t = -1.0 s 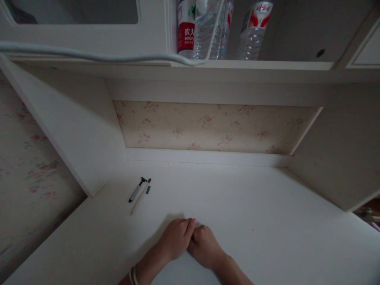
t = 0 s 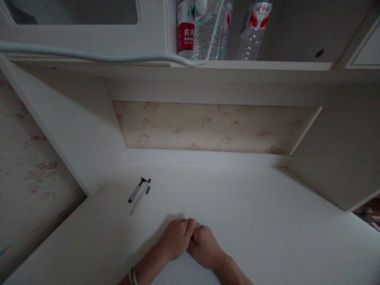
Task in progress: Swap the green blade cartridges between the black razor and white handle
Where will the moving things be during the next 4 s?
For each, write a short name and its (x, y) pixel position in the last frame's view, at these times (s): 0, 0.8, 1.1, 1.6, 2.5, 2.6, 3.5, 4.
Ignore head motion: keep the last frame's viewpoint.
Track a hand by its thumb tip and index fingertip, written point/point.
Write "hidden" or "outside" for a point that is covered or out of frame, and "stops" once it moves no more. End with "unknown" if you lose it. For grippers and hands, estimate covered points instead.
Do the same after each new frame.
left hand: (194, 220)/(195, 235) (195, 220)/(195, 234) (195, 219)/(195, 235) (195, 220)/(195, 234) (192, 218)/(191, 231) (182, 211)/(180, 223) (137, 194)/(132, 197) (136, 191)/(132, 195)
right hand: (189, 239)/(185, 246) (189, 239)/(185, 246) (189, 239)/(185, 246) (189, 239)/(185, 246) (187, 236)/(184, 244) (185, 234)/(183, 245) (185, 231)/(187, 244) (185, 231)/(184, 244)

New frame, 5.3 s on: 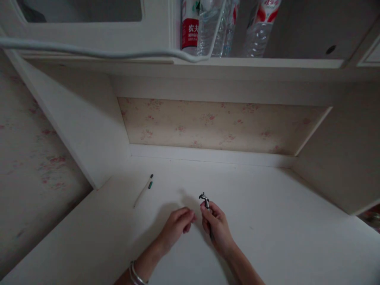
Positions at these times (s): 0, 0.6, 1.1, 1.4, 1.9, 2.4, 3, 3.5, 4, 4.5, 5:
black and silver razor handle: (208, 212) (196, 232) (198, 239) (198, 239) (199, 239) (201, 237) (203, 223) (205, 209) (205, 209) (194, 205) (194, 205)
green blade cartridge: (202, 196) (186, 210) (191, 215) (191, 215) (192, 215) (191, 213) (186, 206) (188, 209) (187, 211) (185, 209) (189, 213)
left hand: (197, 216)/(198, 228) (183, 215)/(190, 202) (187, 219)/(192, 206) (188, 222)/(193, 207) (188, 223)/(194, 208) (185, 219)/(190, 204) (188, 211)/(187, 200) (193, 216)/(188, 202) (192, 217)/(188, 202) (192, 216)/(187, 202) (192, 219)/(191, 205)
right hand: (201, 206)/(199, 208) (195, 215)/(190, 227) (196, 215)/(192, 238) (199, 215)/(196, 242) (198, 217)/(197, 243) (199, 218)/(199, 244) (197, 212)/(196, 214) (205, 209)/(203, 200) (207, 207)/(205, 207) (200, 206)/(197, 209) (194, 212)/(192, 219)

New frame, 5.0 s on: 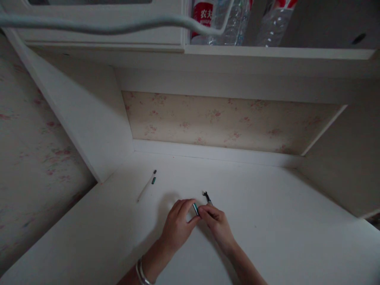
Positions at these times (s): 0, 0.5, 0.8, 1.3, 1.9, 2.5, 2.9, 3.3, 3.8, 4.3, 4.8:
green blade cartridge: (196, 209) (203, 214) (203, 220) (202, 216) (195, 208) (192, 205) (189, 202) (190, 201) (198, 210) (198, 213) (199, 215)
white toothbrush: (147, 185) (147, 185) (147, 185) (147, 185) (147, 185) (149, 182) (175, 176) (209, 200) (220, 207) (221, 212) (223, 206)
left hand: (198, 215)/(197, 201) (201, 220)/(202, 207) (201, 220)/(205, 216) (201, 218)/(201, 216) (191, 209)/(192, 206) (189, 208)/(189, 205) (185, 205)/(187, 202) (187, 205)/(188, 203) (195, 213)/(196, 211) (198, 216)/(199, 213) (198, 219)/(202, 214)
right hand: (200, 208)/(197, 215) (206, 212)/(205, 217) (204, 215)/(206, 222) (206, 207)/(207, 218) (149, 201)/(148, 195) (145, 194)/(144, 192) (175, 187)/(174, 184) (209, 213)/(206, 202) (206, 214)/(203, 205) (205, 215)/(202, 215) (205, 212)/(203, 218)

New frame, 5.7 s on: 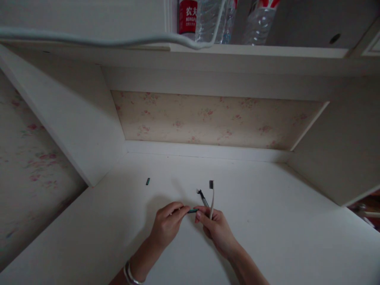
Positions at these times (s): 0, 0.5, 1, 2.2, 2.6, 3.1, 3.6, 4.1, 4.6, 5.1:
green blade cartridge: (192, 211) (192, 210) (193, 209) (185, 199) (184, 196) (183, 195) (180, 196) stops
white toothbrush: (213, 202) (212, 203) (211, 203) (195, 201) (187, 206) (188, 204) (190, 200) (186, 205) (187, 203) (186, 207)
left hand: (185, 212)/(191, 209) (190, 214)/(193, 209) (189, 213)/(193, 208) (181, 206)/(184, 200) (178, 203)/(180, 198) (177, 202)/(179, 197) (176, 202)/(179, 196) stops
right hand: (198, 211)/(196, 219) (197, 211)/(195, 216) (198, 210)/(196, 218) (198, 210)/(190, 214) (193, 214)/(191, 225) (193, 212)/(192, 224) (194, 211)/(192, 221) (192, 213)/(191, 226) (193, 213)/(193, 227) (193, 215)/(194, 230)

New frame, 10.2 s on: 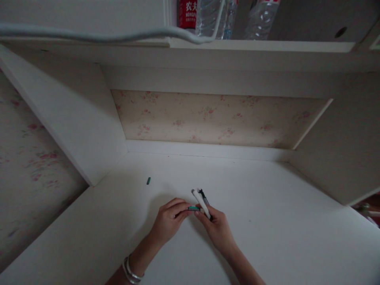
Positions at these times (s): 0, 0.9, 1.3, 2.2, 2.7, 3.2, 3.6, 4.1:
green blade cartridge: (194, 208) (182, 197) (177, 196) (181, 195) (177, 196) (181, 195) stops
white toothbrush: (202, 204) (192, 203) (191, 202) (187, 205) (189, 202) (185, 206) (189, 200) (186, 206)
left hand: (190, 211)/(194, 207) (179, 203)/(182, 198) (177, 200)/(178, 195) stops
right hand: (196, 212)/(193, 209) (197, 213)/(192, 215) (195, 213)/(194, 224) (193, 213)/(191, 223) (194, 213)/(193, 225) (191, 215)/(190, 227) (194, 212)/(192, 224) (192, 215)/(193, 228)

